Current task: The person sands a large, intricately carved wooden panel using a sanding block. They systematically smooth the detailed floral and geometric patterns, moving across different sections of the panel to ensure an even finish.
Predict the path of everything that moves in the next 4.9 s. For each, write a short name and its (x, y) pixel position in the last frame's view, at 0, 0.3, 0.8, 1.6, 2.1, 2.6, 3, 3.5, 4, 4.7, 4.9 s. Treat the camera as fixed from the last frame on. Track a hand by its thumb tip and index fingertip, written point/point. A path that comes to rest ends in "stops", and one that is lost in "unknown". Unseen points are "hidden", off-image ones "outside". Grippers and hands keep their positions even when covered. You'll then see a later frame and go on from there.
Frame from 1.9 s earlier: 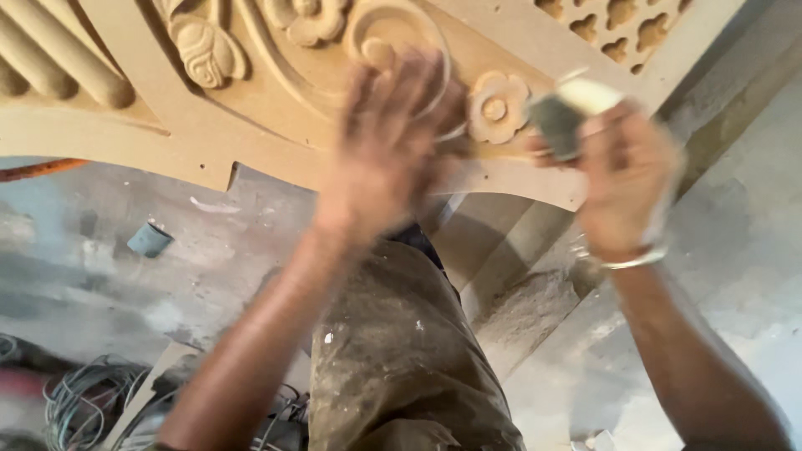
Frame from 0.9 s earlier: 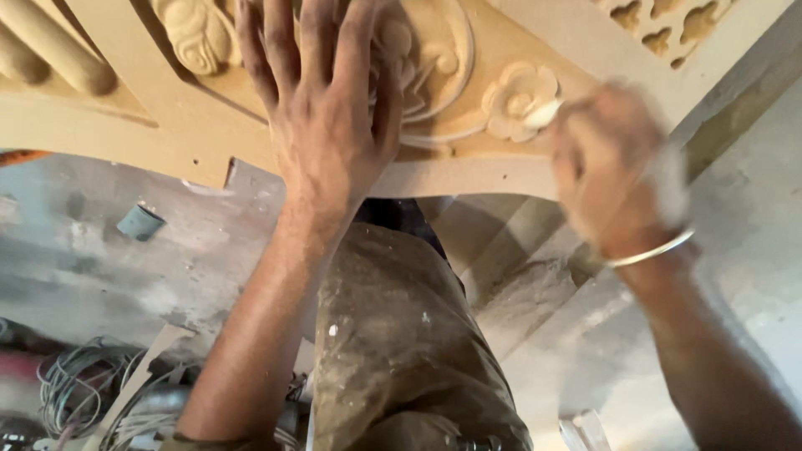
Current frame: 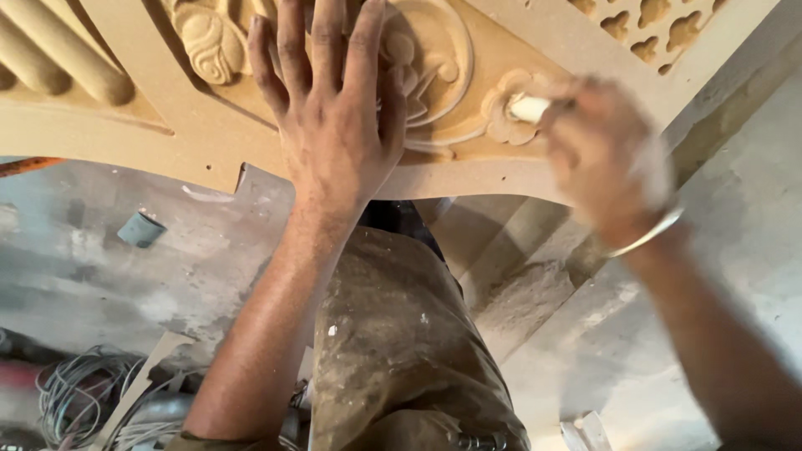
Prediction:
small dark grey sandpaper piece: (514, 105) (524, 170) (425, 145) (363, 36) (418, 116) (325, 68) (352, 95) (253, 30) (275, 127) (296, 96) (286, 82)
left hand: (383, 75)/(372, 2) (442, 87)/outside (369, 185)/(364, 128) (258, 49)/outside (263, 50)/outside (237, 52)/outside (176, 62)/outside (163, 68)/(108, 14) (130, 105)/(37, 18) (108, 147)/(20, 50) (69, 171)/outside
right hand: (540, 100)/(539, 103) (537, 157)/(535, 143) (461, 161)/(463, 153) (403, 97)/(402, 99) (427, 110)/(426, 103) (366, 107)/(352, 93) (388, 135)/(352, 107) (311, 93)/(302, 62) (296, 167)/(288, 146) (278, 99)/(298, 81) (268, 123)/(281, 120)

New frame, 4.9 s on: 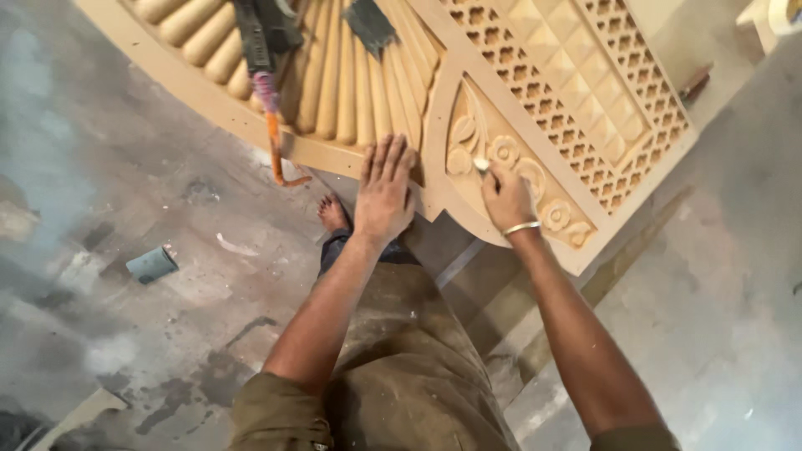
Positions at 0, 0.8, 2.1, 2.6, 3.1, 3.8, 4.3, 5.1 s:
small dark grey sandpaper piece: (486, 170) (472, 96) (433, 50) (428, 130) (131, 65) hidden hidden outside
left hand: (402, 182)/(405, 141) (427, 170)/(410, 127) (409, 163)/(406, 124) (373, 200)/(382, 155) (108, 73)/(117, 44) outside outside outside
right hand: (471, 184)/(470, 185) (476, 120)/(476, 115) (445, 104)/(445, 84) (421, 146)/(424, 115) (143, 63)/(141, 67) outside outside outside

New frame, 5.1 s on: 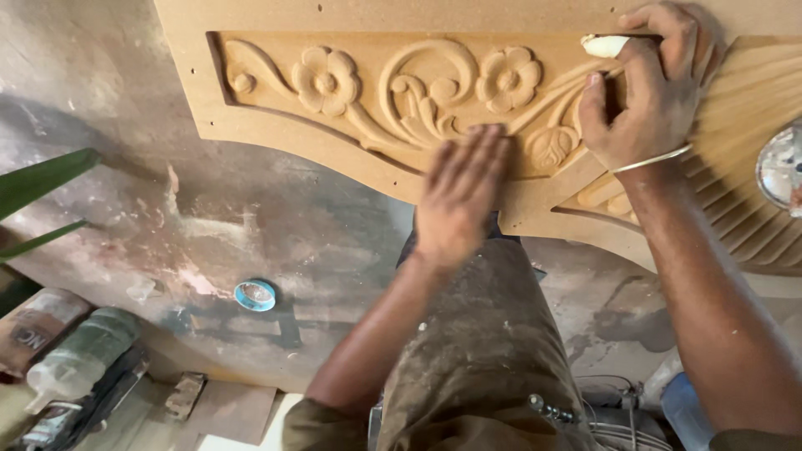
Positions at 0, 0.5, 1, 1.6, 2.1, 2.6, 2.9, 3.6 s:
small dark grey sandpaper piece: (504, 140) (453, 119) (445, 119) (422, 82) (433, 147) (383, 143) (405, 144) (406, 150)
left hand: (465, 182)/(483, 135) (433, 153)/(455, 118) (434, 169)/(453, 154) (399, 140)/(432, 109) (389, 181)/(410, 151) (389, 197)/(387, 160) (391, 194)/(397, 143) (386, 188)/(404, 171)

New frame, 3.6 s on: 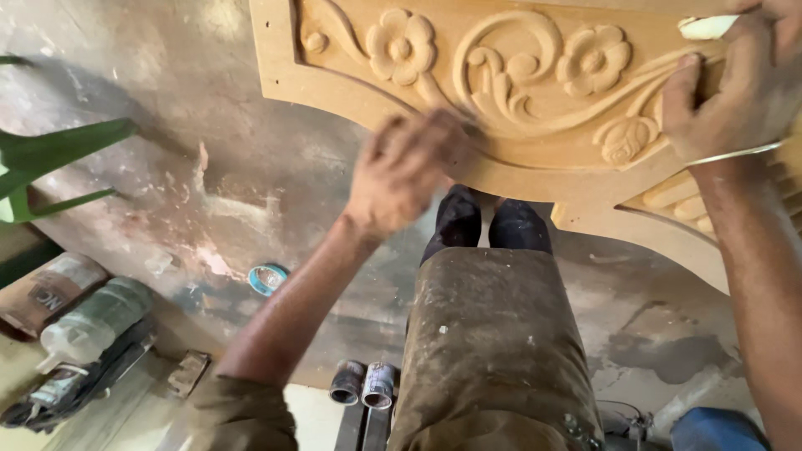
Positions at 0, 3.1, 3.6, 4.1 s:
small dark grey sandpaper piece: (466, 128) hidden (527, 161) hidden
right hand: (702, 87)/(717, 62) (534, 195)/(523, 180) (577, 190)/(564, 182) (619, 177)/(599, 164)

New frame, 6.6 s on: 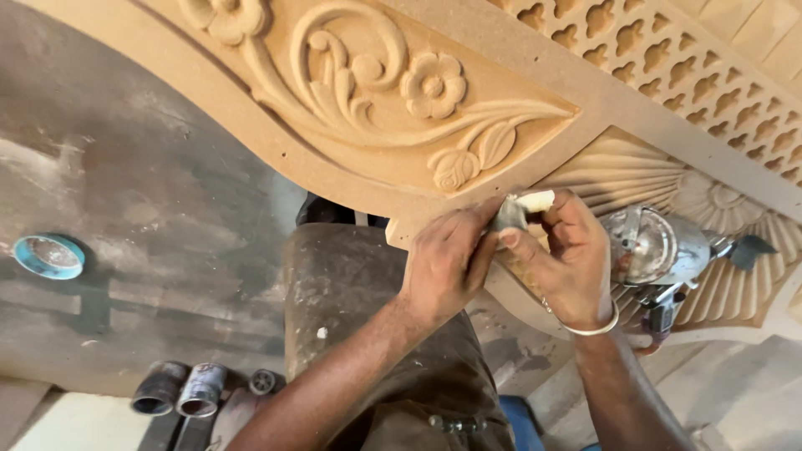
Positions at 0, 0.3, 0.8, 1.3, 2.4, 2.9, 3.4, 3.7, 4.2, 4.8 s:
small dark grey sandpaper piece: (509, 215) (489, 200) (466, 214) (494, 161) (490, 145) (523, 143) (540, 169) (539, 166) hidden hidden
left hand: (492, 232)/(493, 195) (484, 226)/(476, 207) (449, 202)/(457, 188) (406, 130)/(411, 78) (407, 129)/(418, 74) (411, 134)/(416, 79) (399, 137)/(416, 82) (402, 134)/(420, 79) (402, 133)/(415, 80) (395, 127)/(389, 63)
right hand: (510, 230)/(523, 204) (482, 211)/(511, 183) (469, 226)/(477, 213) (488, 154)/(498, 142) (473, 141)/(487, 147) (512, 126)/(521, 142) (525, 127)/(539, 127) (544, 139)/(562, 139) (583, 117)/(587, 124) (500, 90)/(498, 90)

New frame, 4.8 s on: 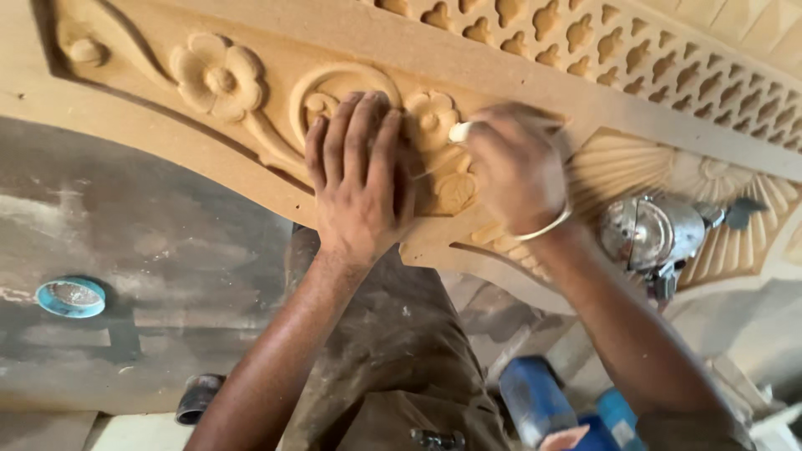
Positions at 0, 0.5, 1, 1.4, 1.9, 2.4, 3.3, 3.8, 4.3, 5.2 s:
small dark grey sandpaper piece: hidden (500, 121) (482, 155) (452, 207) (415, 205) (354, 166) (265, 112) (204, 74) (181, 86) (246, 183)
left hand: (402, 169)/(390, 115) (465, 229)/(455, 193) (435, 212)/(400, 152) (433, 215)/(404, 160) (404, 232)/(388, 197) (330, 214)/(341, 146) (246, 156)/(256, 100) (211, 145)/(171, 86) (157, 99)/(103, 50) (227, 212)/(233, 192)
right hand: (496, 123)/(495, 125) (470, 117)/(479, 105) (462, 148)/(475, 149) (452, 187)/(460, 178) (438, 208)/(429, 191) (434, 60)/(434, 37) (410, 53)/(409, 25) (413, 51)/(411, 22) (420, 58)/(414, 34) (311, 158)/(310, 113)

